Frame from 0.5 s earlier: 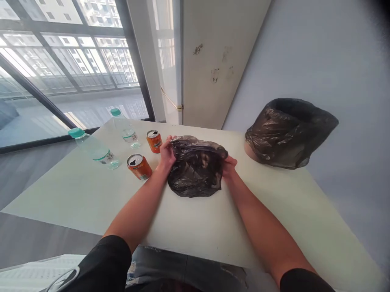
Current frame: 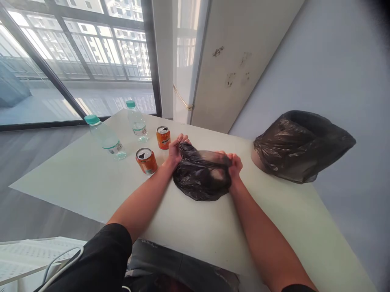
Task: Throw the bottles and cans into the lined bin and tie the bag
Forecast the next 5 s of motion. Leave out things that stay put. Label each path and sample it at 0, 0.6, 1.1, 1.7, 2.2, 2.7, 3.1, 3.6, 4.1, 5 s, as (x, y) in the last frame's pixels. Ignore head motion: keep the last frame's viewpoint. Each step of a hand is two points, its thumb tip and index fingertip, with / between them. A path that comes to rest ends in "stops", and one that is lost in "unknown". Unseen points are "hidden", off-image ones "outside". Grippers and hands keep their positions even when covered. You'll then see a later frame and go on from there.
loose black plastic bag: (202, 174) (194, 178) (196, 186) (202, 189) (203, 194) (194, 192) (197, 186) (196, 198) (195, 190) (208, 163)
left hand: (183, 135)/(178, 142) (191, 140)/(185, 141) (201, 151)/(197, 151) (202, 172)/(208, 169) (198, 140)/(208, 156) (208, 173)/(209, 167) (210, 166)/(207, 167) (210, 168)/(208, 166) (212, 166)/(200, 168) (209, 173)/(200, 174)
right hand: (232, 154)/(225, 162) (234, 151)/(231, 151) (210, 157)/(208, 151) (220, 149)/(219, 149) (215, 151)/(211, 153) (210, 155)/(210, 153) (219, 149)/(216, 150) (211, 158)/(206, 148) (223, 150)/(215, 147) (230, 145)/(226, 142)

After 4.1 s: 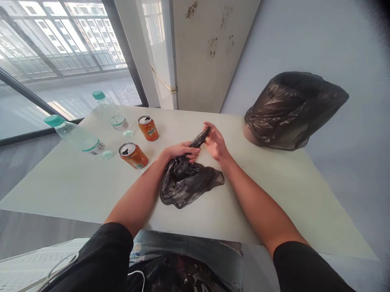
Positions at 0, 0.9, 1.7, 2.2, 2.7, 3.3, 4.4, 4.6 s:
loose black plastic bag: (188, 177) (197, 147) (204, 144) (191, 149) (200, 140) (206, 143) (188, 146) (190, 142)
left hand: (201, 151)/(190, 154) (199, 158)/(191, 160) (193, 158)/(198, 153) (194, 154)/(196, 149) (197, 144)/(197, 151) (200, 153)/(199, 153) (192, 130)/(194, 144) (196, 144)/(196, 143)
right hand: (210, 131)/(203, 129) (218, 124)/(214, 122) (212, 131)/(217, 135) (202, 139)/(200, 136) (211, 127)/(211, 126) (213, 133)/(208, 131) (185, 160)/(187, 138) (200, 138)/(198, 131)

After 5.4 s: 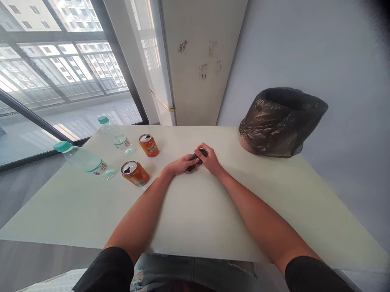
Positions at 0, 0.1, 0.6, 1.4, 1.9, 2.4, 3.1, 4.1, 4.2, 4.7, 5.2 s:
loose black plastic bag: (196, 159) (197, 159) (195, 159) (200, 150) (202, 147) (201, 147) (275, 171) (298, 199) (298, 199) (301, 201) (303, 201)
left hand: (200, 159)/(195, 165) (200, 159)/(195, 165) (200, 155)/(198, 163) (199, 153)/(197, 158) (197, 149)/(194, 160) (194, 145)/(193, 157) (195, 145)/(192, 155) (195, 148)/(189, 159) (195, 149)/(188, 159) (198, 164)/(185, 164) (199, 165)/(185, 164)
right hand: (194, 150)/(198, 153) (194, 151)/(197, 154) (199, 146)/(200, 154) (201, 142)/(204, 152) (200, 145)/(206, 150) (200, 146)/(203, 145) (274, 178)/(267, 165) (289, 198)/(297, 183) (289, 198)/(296, 185) (300, 203)/(304, 201) (299, 202)/(301, 209)

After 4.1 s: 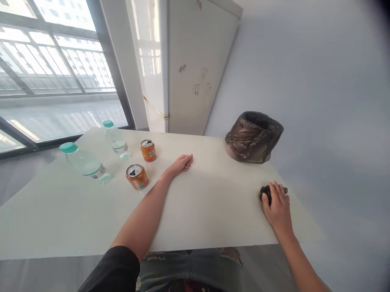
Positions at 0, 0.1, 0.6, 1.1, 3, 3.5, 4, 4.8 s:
loose black plastic bag: (270, 194) (270, 194) (272, 194) (274, 194) (291, 216) stops
bin lined with black bag: (253, 138) (253, 138) (253, 138) (253, 138) (253, 138) (253, 138) (253, 138) (258, 149)
left hand: (194, 154)/(187, 163) (194, 155)/(186, 163) (197, 167)/(184, 168) (198, 168)/(184, 168) (197, 167)/(184, 170) (197, 172)/(182, 176) stops
right hand: (264, 194)/(268, 182) (264, 194)/(268, 183) (272, 196)/(274, 195) (271, 196)/(272, 201) (324, 228)/(318, 227) unknown

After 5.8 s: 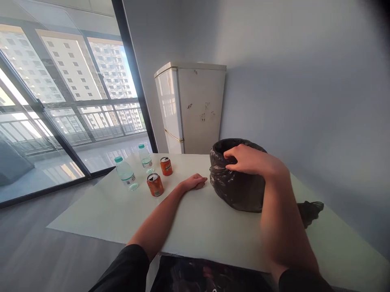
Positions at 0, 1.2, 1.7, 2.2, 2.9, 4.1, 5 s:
clear bottle with teal cap: (126, 174) (126, 174) (126, 174) (126, 174) (131, 170) (229, 126) (212, 147)
bin lined with black bag: (238, 177) (231, 172) (220, 176) stops
left hand: (209, 178)/(196, 184) (176, 137)/(168, 151) unknown
right hand: (230, 167)/(236, 167) (228, 168)/(228, 168) (219, 172)/(215, 161) (230, 171)/(227, 169) (232, 171)/(228, 178) (216, 135)/(229, 117) (206, 159)/(214, 148)

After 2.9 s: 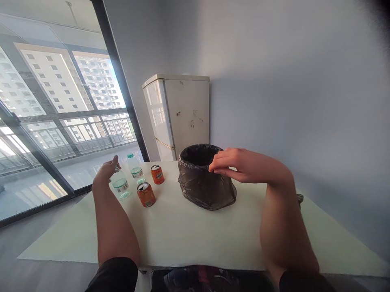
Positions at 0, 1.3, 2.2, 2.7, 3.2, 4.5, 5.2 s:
orange soda can: (157, 174) (157, 174) (157, 174) (157, 174) (157, 174) (157, 174) (176, 153)
clear bottle with teal cap: (119, 182) (211, 130) (199, 152) (191, 161) stops
clear bottle with teal cap: (136, 169) (136, 169) (136, 170) (135, 139) (187, 138) (194, 161) (194, 161)
left hand: (124, 159)/(120, 167) (123, 147)/(108, 144) (137, 160)/(132, 154) (114, 132)/(103, 123) (149, 133)/(151, 120) (158, 169)/(154, 164) (180, 160)/(179, 144)
right hand: (217, 172)/(214, 179) (201, 140)/(211, 122) (195, 163)/(202, 152) (192, 145)/(195, 135) (186, 153)/(194, 125) (198, 147)/(202, 138) (179, 165)/(176, 141)

